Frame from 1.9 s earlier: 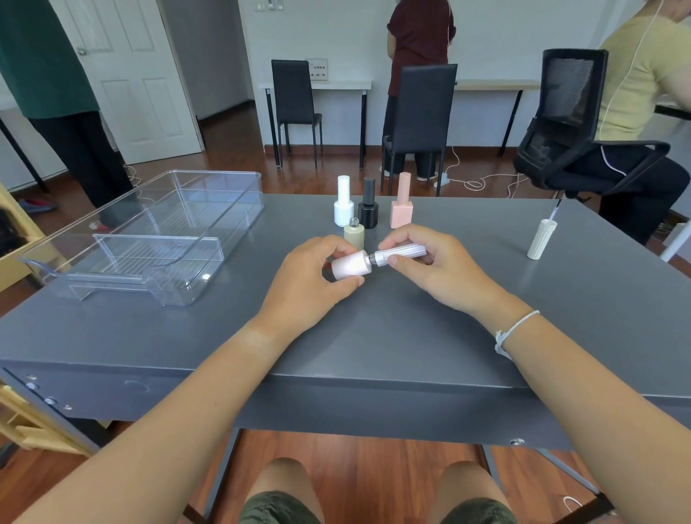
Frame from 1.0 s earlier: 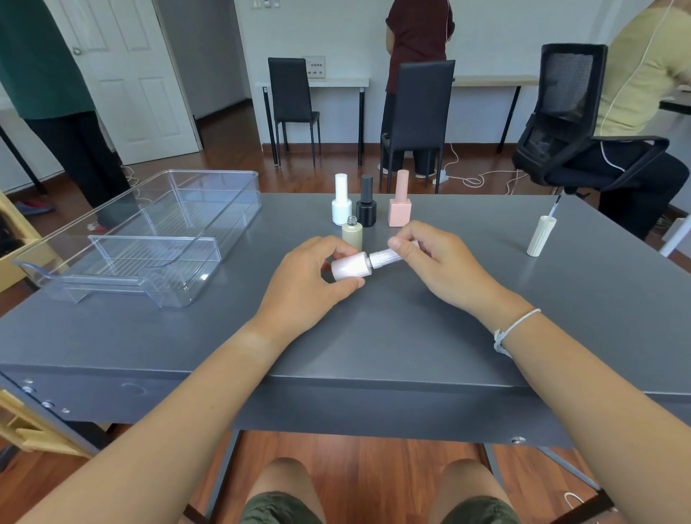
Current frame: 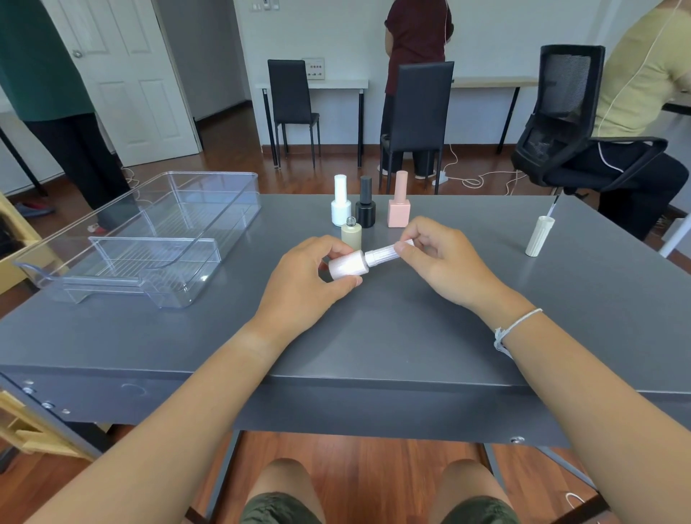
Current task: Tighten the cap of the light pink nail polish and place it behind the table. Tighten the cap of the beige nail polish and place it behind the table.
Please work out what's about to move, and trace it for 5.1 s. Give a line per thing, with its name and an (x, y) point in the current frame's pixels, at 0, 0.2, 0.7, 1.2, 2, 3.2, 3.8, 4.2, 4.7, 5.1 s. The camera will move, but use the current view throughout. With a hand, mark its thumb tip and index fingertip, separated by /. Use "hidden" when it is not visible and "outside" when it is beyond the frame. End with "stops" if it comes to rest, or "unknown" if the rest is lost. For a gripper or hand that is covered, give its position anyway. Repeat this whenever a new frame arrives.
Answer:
light pink nail polish bottle: (358, 263) (358, 261) (359, 262) (359, 261) (432, 210) (423, 207) stops
beige nail polish bottle: (351, 234) (351, 234) (351, 234) (351, 234) (351, 234) (361, 243) (362, 245) (366, 244) stops
beige ribbed brush cap: (539, 236) (539, 236) (539, 236) (539, 236) (539, 236) (539, 236) (544, 228) (455, 235) (444, 244) (443, 247)
left hand: (357, 280)/(355, 259) (358, 280)/(355, 258) (357, 281)/(355, 259) (359, 278)/(357, 259) (360, 249)/(344, 219) (366, 251)/(358, 240) (367, 253)/(359, 239) (371, 255)/(370, 237) (375, 257)/(380, 236) (376, 260)/(384, 238)
right hand: (395, 241)/(402, 255) (396, 234)/(404, 258) (395, 240)/(406, 260) (397, 242)/(404, 255) (438, 169)/(436, 176) (525, 196)/(535, 197) (539, 227)/(545, 233) (448, 234)/(440, 233) (435, 244)/(422, 232) (434, 244)/(421, 235)

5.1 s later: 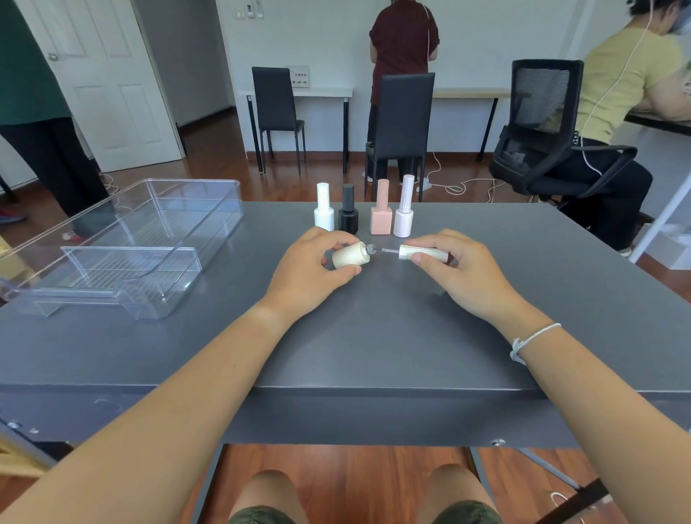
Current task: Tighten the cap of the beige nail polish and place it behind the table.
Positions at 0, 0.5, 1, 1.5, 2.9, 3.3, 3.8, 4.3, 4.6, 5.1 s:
beige nail polish bottle: (351, 255) (357, 263) (359, 264) (359, 263) (357, 262) (358, 263) (362, 263) (437, 238) (436, 225) (425, 223)
beige ribbed brush cap: (422, 254) (406, 258) (399, 259) (401, 258) (398, 256) (398, 258) (398, 254) (449, 209) (442, 198) (429, 196)
left hand: (358, 268)/(365, 246) (362, 276)/(372, 252) (364, 278)/(374, 254) (364, 278)/(373, 253) (366, 276)/(374, 250) (366, 278)/(375, 253) (369, 277)/(377, 250) (373, 285)/(372, 263) (373, 285)/(371, 269) (373, 283)/(371, 270)
right hand: (414, 252)/(402, 242) (397, 263)/(386, 250) (395, 256)/(395, 255) (397, 257)/(402, 257) (404, 252)/(410, 256) (407, 253)/(412, 260) (408, 245)/(414, 253) (451, 188)/(453, 196) (442, 180)/(443, 186) (431, 178)/(428, 183)

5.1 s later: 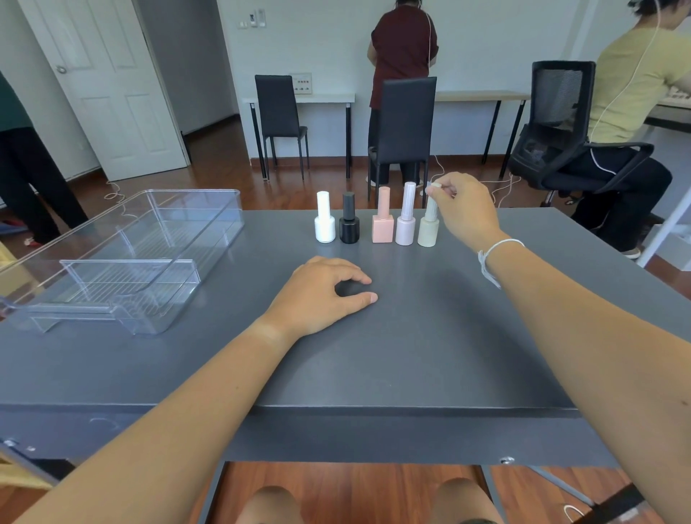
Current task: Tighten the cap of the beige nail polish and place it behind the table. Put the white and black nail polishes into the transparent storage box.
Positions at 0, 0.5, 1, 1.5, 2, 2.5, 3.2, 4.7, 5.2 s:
white nail polish bottle: (324, 221) (324, 221) (324, 221) (324, 221) (324, 221) (324, 222) (219, 159) (206, 209) (207, 208)
black nail polish bottle: (349, 223) (349, 223) (349, 223) (349, 223) (349, 223) (347, 223) (281, 179) (224, 210) (227, 209)
left hand: (375, 294)/(373, 280) (375, 294)/(373, 280) (374, 293)/(372, 281) (339, 224)/(343, 215) (327, 198)/(326, 187) (325, 202)/(327, 195) (213, 135)/(212, 123) (202, 189)/(201, 182) (201, 175)/(201, 161)
right hand: (433, 185)/(430, 189) (433, 188)/(430, 189) (446, 195)/(445, 192) (397, 177)/(391, 172) (348, 195)/(344, 185) (347, 197)/(349, 192) (284, 147)/(285, 146) (219, 184)/(220, 181) (230, 178)/(230, 169)

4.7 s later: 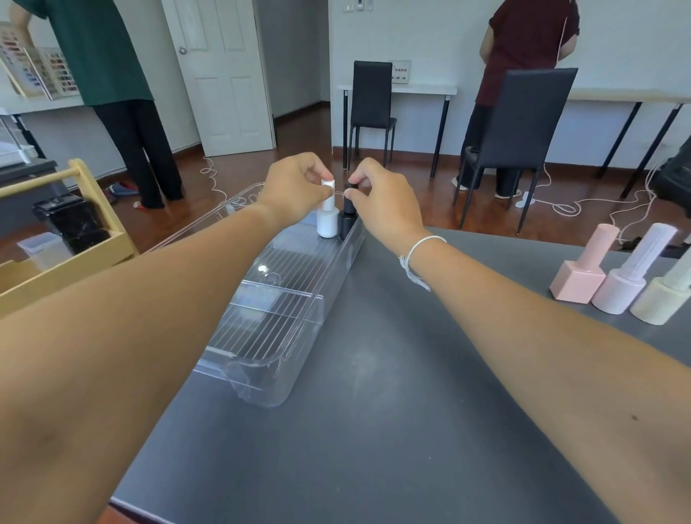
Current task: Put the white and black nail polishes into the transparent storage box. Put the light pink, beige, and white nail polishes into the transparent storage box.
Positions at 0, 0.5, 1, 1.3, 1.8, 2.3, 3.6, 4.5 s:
light pink nail polish bottle: (626, 279) (626, 279) (626, 279) (626, 279) (649, 286) (644, 285) (248, 203) (287, 211)
beige nail polish bottle: (659, 301) (659, 301) (659, 301) (659, 301) (665, 302) (672, 307) (298, 219) (308, 218)
beige ribbed brush cap: (681, 268) (681, 268) (681, 268) (681, 268) (688, 260) outside (297, 177) (306, 189)
left hand: (327, 190)/(331, 183) (332, 174)/(333, 155) (504, 129)/(522, 108) outside (662, 238)/(680, 227) (677, 238)/(684, 232) (247, 153)/(241, 148) (288, 172)/(286, 167)
right hand: (350, 187)/(351, 183) (373, 182)/(372, 171) (616, 147)/(615, 133) outside outside outside (293, 159)/(292, 146) (310, 172)/(299, 165)

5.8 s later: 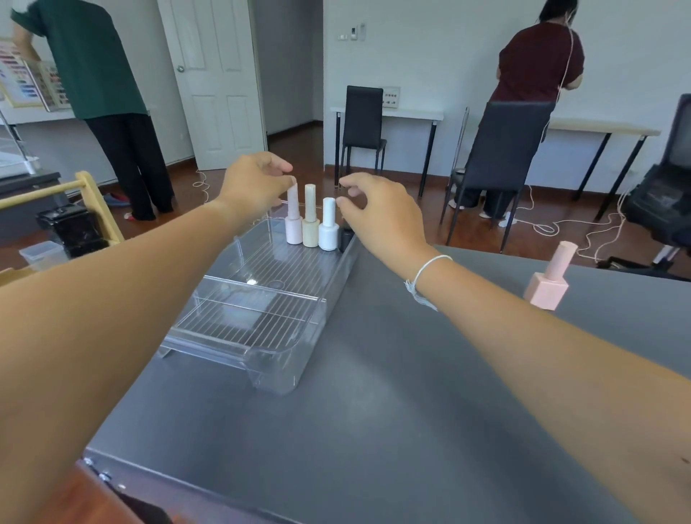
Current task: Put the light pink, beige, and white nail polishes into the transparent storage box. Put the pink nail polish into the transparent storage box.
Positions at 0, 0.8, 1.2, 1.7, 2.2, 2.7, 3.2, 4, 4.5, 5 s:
square pink nail polish bottle: (550, 283) (550, 283) (550, 283) (560, 287) (521, 239) (319, 169) (265, 206) (276, 222) stops
left hand: (292, 175)/(291, 167) (573, 227)/(573, 208) (577, 264)/(586, 241) (570, 258)/(582, 251) (520, 208)/(537, 200) (313, 122)/(315, 112) (258, 174)/(262, 165) (269, 196)/(276, 188) (267, 195)/(277, 186) (267, 191)/(275, 177)
right hand: (345, 193)/(340, 176) (597, 323)/(592, 303) (572, 330)/(578, 306) (573, 329)/(576, 307) (570, 318)/(570, 293) (369, 260)/(367, 225) (326, 274)/(321, 266) (325, 274)/(322, 268) (326, 275)/(321, 269) (327, 275)/(320, 261)

